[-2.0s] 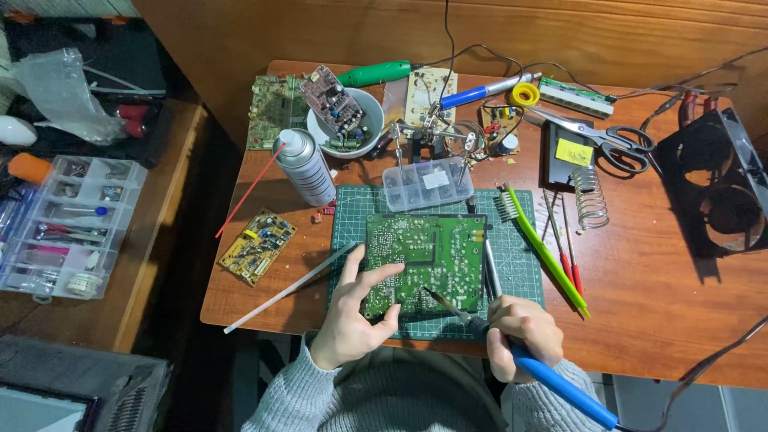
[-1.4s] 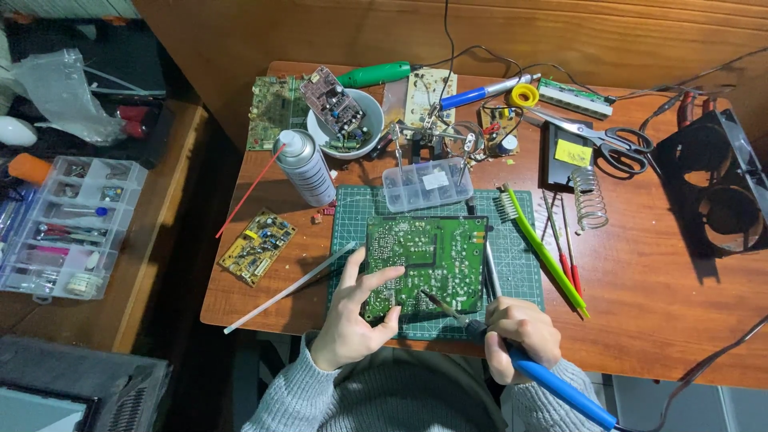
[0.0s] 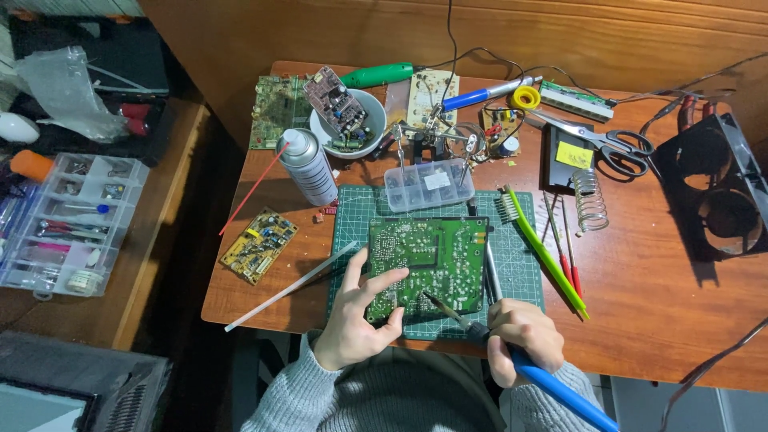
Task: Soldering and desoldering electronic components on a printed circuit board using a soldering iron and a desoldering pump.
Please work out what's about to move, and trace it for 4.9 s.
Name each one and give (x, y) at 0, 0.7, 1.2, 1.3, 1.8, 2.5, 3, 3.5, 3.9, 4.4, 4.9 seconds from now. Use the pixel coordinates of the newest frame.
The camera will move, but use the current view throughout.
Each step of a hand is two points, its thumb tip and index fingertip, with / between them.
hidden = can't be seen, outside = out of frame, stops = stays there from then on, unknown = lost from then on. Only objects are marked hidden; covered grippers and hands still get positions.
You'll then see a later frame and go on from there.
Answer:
right hand: (491, 336)/(494, 343) (491, 334)/(496, 341) (489, 333)/(491, 340) (485, 330)/(491, 341) (491, 331)/(497, 340) (494, 330)/(498, 337) (481, 332)/(488, 341) (495, 323)/(496, 331) (493, 320)/(494, 327) (493, 330)/(497, 339) (486, 337)/(490, 344)

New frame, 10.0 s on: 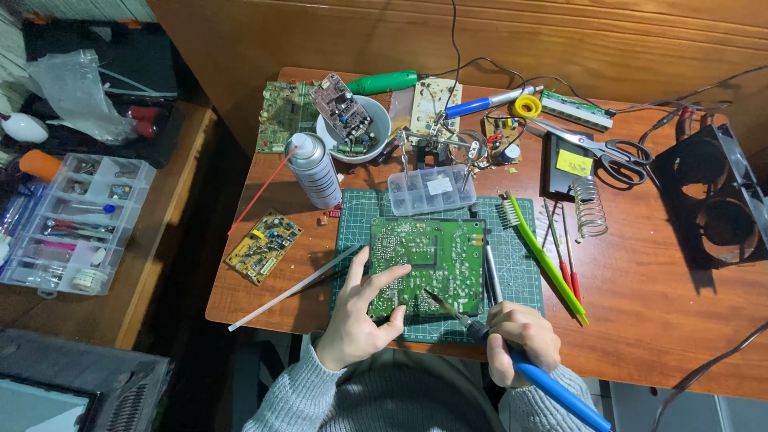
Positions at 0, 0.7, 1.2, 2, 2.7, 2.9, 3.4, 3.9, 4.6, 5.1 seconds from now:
blue-handled soldering iron: (520, 361) (527, 359) (542, 354) (528, 358) stops
right hand: (490, 334)/(495, 341) (503, 331)/(507, 338) (523, 325)/(522, 329) (505, 327)/(505, 334) stops

